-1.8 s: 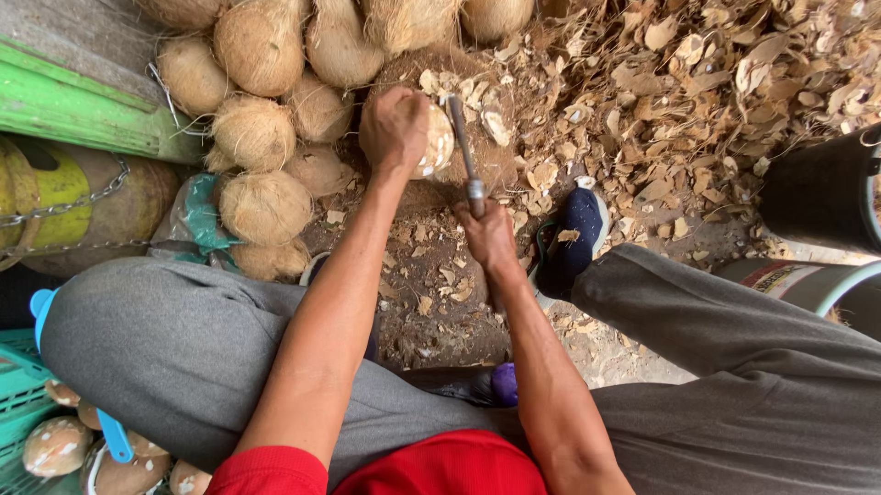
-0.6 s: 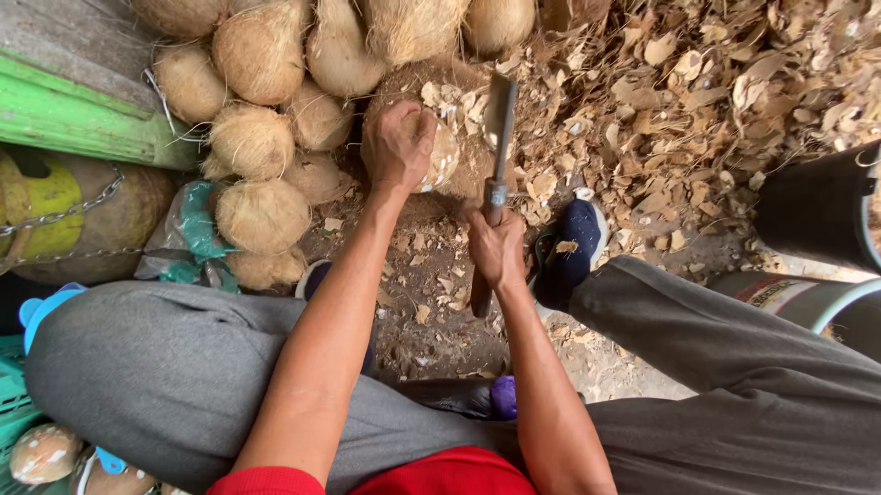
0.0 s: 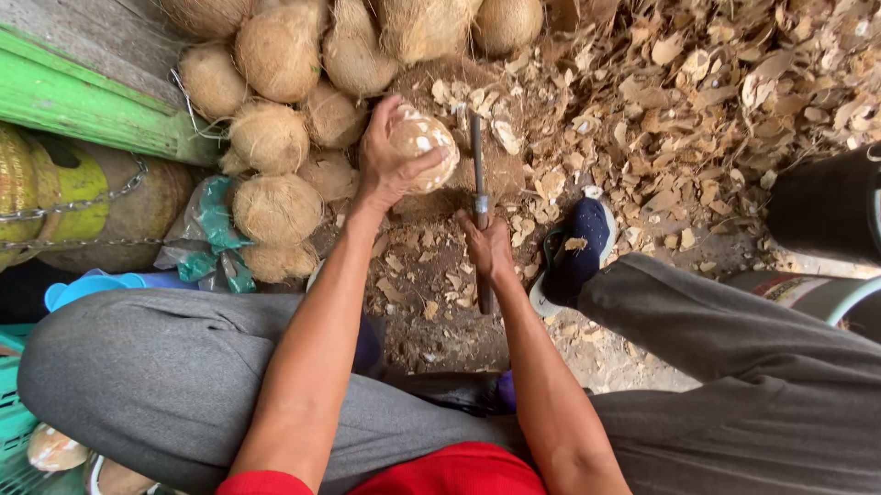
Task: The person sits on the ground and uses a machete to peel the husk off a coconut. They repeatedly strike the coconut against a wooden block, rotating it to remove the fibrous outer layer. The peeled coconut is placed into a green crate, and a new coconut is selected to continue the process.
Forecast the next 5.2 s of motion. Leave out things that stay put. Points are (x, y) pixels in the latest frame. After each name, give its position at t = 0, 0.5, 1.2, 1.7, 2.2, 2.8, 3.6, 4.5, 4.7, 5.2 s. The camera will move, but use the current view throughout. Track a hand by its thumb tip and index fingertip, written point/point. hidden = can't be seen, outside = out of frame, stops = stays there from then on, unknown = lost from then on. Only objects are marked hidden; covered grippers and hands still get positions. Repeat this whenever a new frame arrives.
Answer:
machete with wooden handle: (482, 201) (473, 189) (468, 189) (486, 182) (477, 179) (468, 187) (507, 157) (479, 187) (486, 185) (489, 195)
peeled coconut with white patches: (420, 151) (405, 147) (407, 144) (412, 139) (422, 133) (421, 127) (416, 133) (405, 191) (410, 219) (404, 170)
left hand: (440, 153)/(397, 96) (411, 108)/(396, 111) (416, 112)/(397, 108) (438, 120)/(408, 93) (428, 95)/(413, 89) (430, 86)/(419, 91) (422, 94)/(413, 94) (425, 186)/(386, 141) (432, 227)/(402, 160) (441, 169)/(405, 121)
right hand: (458, 206)/(472, 231) (448, 206)/(466, 235) (444, 213)/(458, 232) (463, 199)/(471, 222) (456, 194)/(460, 216) (449, 199)/(451, 200) (478, 176)/(486, 199) (461, 207)/(472, 231) (469, 204)/(481, 221) (469, 208)/(483, 233)

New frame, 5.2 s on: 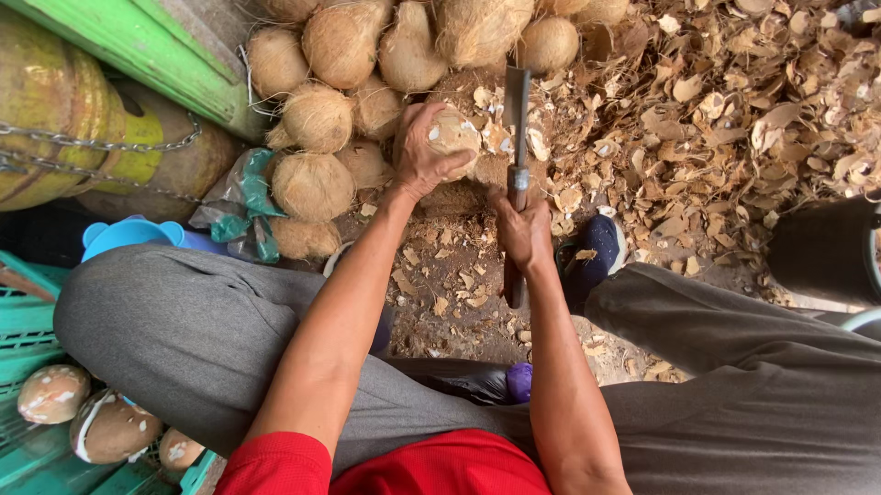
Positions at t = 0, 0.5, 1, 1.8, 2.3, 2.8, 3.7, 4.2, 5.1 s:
machete with wooden handle: (519, 179) (496, 177) (491, 172) (502, 165) (495, 197) (490, 191) (483, 184) (499, 182) (495, 164)
peeled coconut with white patches: (445, 144) (436, 132) (440, 129) (436, 129) (438, 127) (245, 107) outside hidden hidden
left hand: (477, 151)/(449, 105) (441, 99)/(435, 101) (442, 94)/(438, 98) (435, 99)/(431, 100) (473, 120)/(440, 96) (279, 125)/(259, 52) (14, 410)/outside (272, 71)/(247, 57) unknown
right hand: (499, 188)/(508, 214) (473, 194)/(486, 216) (475, 189)/(483, 208) (478, 182)/(485, 208) (475, 217)/(482, 233) (467, 209)/(473, 219) (466, 194)/(471, 208) (469, 190)/(472, 204) (461, 171)/(463, 186)

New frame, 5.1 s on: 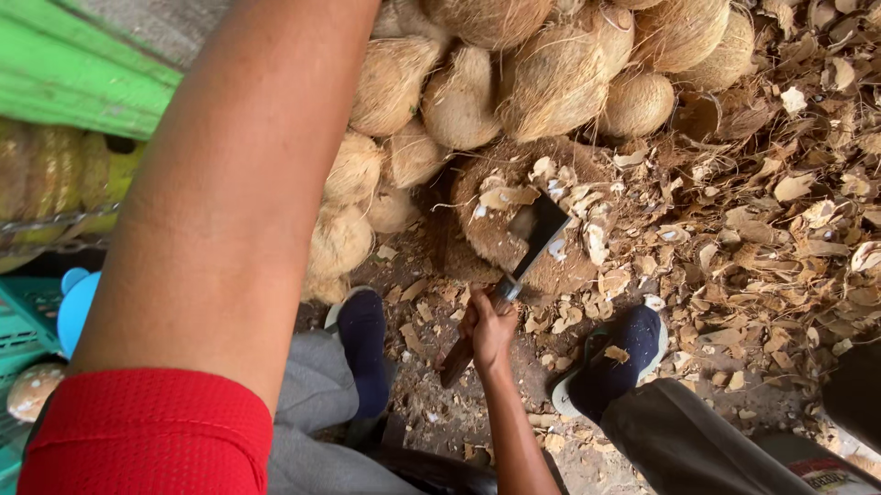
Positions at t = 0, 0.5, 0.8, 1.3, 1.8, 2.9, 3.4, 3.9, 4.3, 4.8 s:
machete with wooden handle: (509, 287) (482, 288) (477, 266) (655, 322) (677, 350) (551, 323) (538, 310) (593, 324) (573, 332) (628, 324)
fibrous brown coconut: hidden hidden hidden (482, 212) (513, 227) (500, 240) (492, 244) (513, 251) stops
right hand: (471, 289)/(471, 307) (458, 291)/(460, 314) (454, 285)/(461, 294) (612, 312)/(617, 320) (620, 367)/(625, 363) (544, 327)/(543, 346) (512, 329)/(515, 349) (559, 340)/(559, 362) (548, 335)/(548, 354) (555, 333)/(553, 353)

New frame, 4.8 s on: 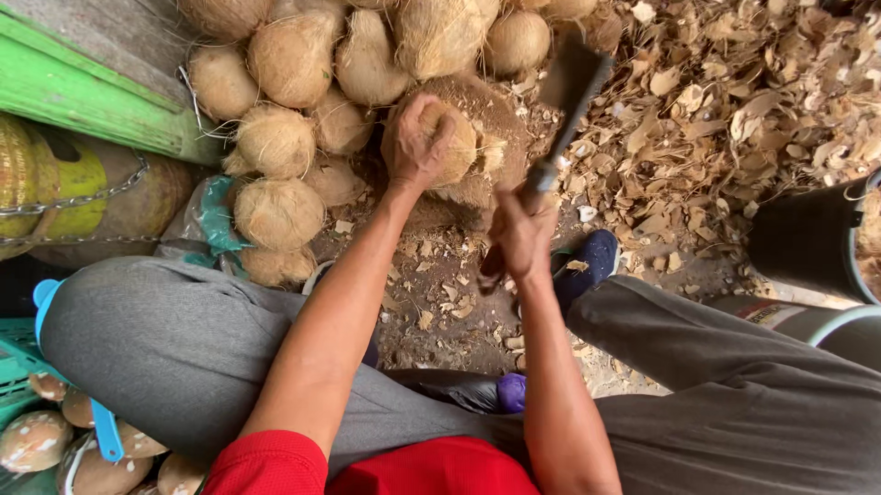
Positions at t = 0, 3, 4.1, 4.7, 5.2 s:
machete with wooden handle: (544, 175) (834, 221) (547, 182) (484, 208) (513, 190)
fibrous brown coconut: (439, 144) (418, 136) (423, 142) (418, 148) (424, 144)
left hand: (447, 114)/(436, 107) (419, 96)/(411, 95) (421, 111)/(413, 115) (421, 106)/(424, 107) (413, 104)/(414, 109)
right hand: (487, 201)/(490, 219) outside (489, 202)/(489, 228) (465, 217)/(464, 231) (475, 206)/(478, 230)

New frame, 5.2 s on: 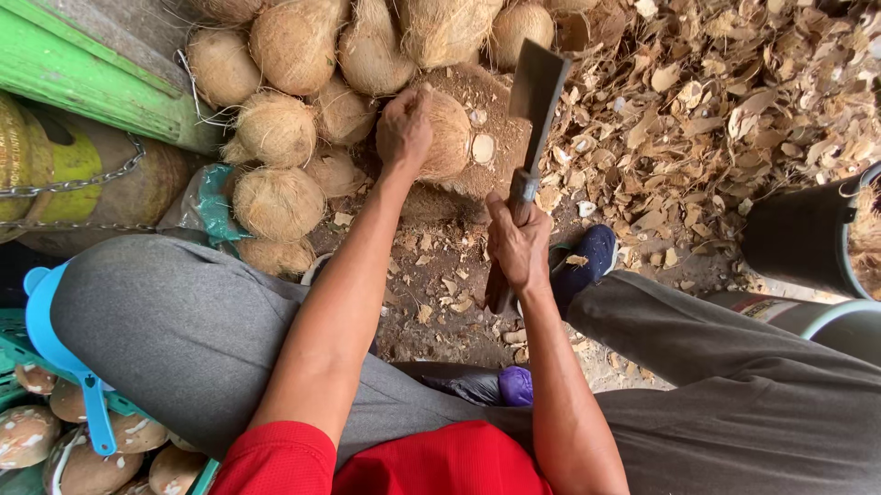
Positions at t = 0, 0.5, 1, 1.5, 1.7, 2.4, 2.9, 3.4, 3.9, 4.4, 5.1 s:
machete with wooden handle: (524, 183) (523, 192) (494, 187) (524, 169) (540, 165) (538, 185) (587, 178) (510, 191) (492, 197) (486, 202) (482, 201)
fibrous brown coconut: (432, 136) (443, 132) (436, 137) (447, 131) (436, 140) (443, 142) (446, 141) (436, 148) (441, 148) (425, 154) (429, 155)
left hand: (423, 96)/(423, 101) (437, 85)/(436, 109) (440, 88)/(433, 96) (444, 96)/(437, 115) (462, 113)/(432, 107) (440, 88)/(438, 118) (432, 99)/(432, 123) (431, 94)/(427, 126) (439, 111)/(432, 120) (427, 106)/(423, 119) (424, 107)/(421, 129)
right hand: (486, 198)/(487, 222) (487, 197)/(487, 218) (478, 194)/(484, 218) (488, 195)/(493, 216) (509, 190)/(517, 199) (514, 199)/(516, 228) (515, 200)/(510, 232) (483, 209)/(485, 235) (469, 223)/(476, 250) (472, 222)/(476, 241) (467, 224)/(477, 243)

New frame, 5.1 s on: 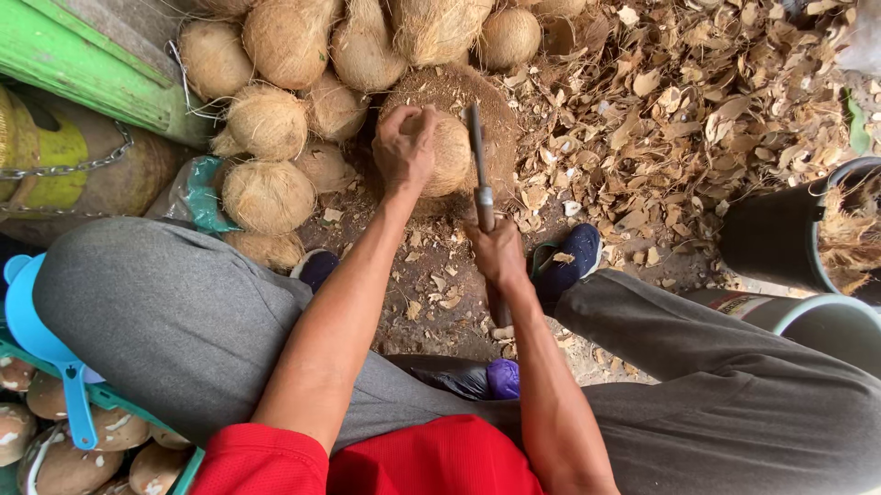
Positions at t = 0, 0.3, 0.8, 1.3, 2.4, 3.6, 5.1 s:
machete with wooden handle: (483, 199) (483, 208) (552, 184) (526, 212) (491, 200) (488, 207) (501, 184)
left hand: (428, 104)/(423, 126) (430, 121)/(427, 120) (429, 101)/(435, 126) (430, 106)/(431, 129) (429, 98)/(428, 121) (415, 107)/(416, 104) (419, 100)/(422, 129)
right hand: (467, 222)/(477, 241) (459, 229)/(464, 244) (498, 203)/(499, 230) (487, 213)/(489, 238) (470, 220)/(480, 242) (471, 215)/(476, 241) (466, 213)/(470, 233)

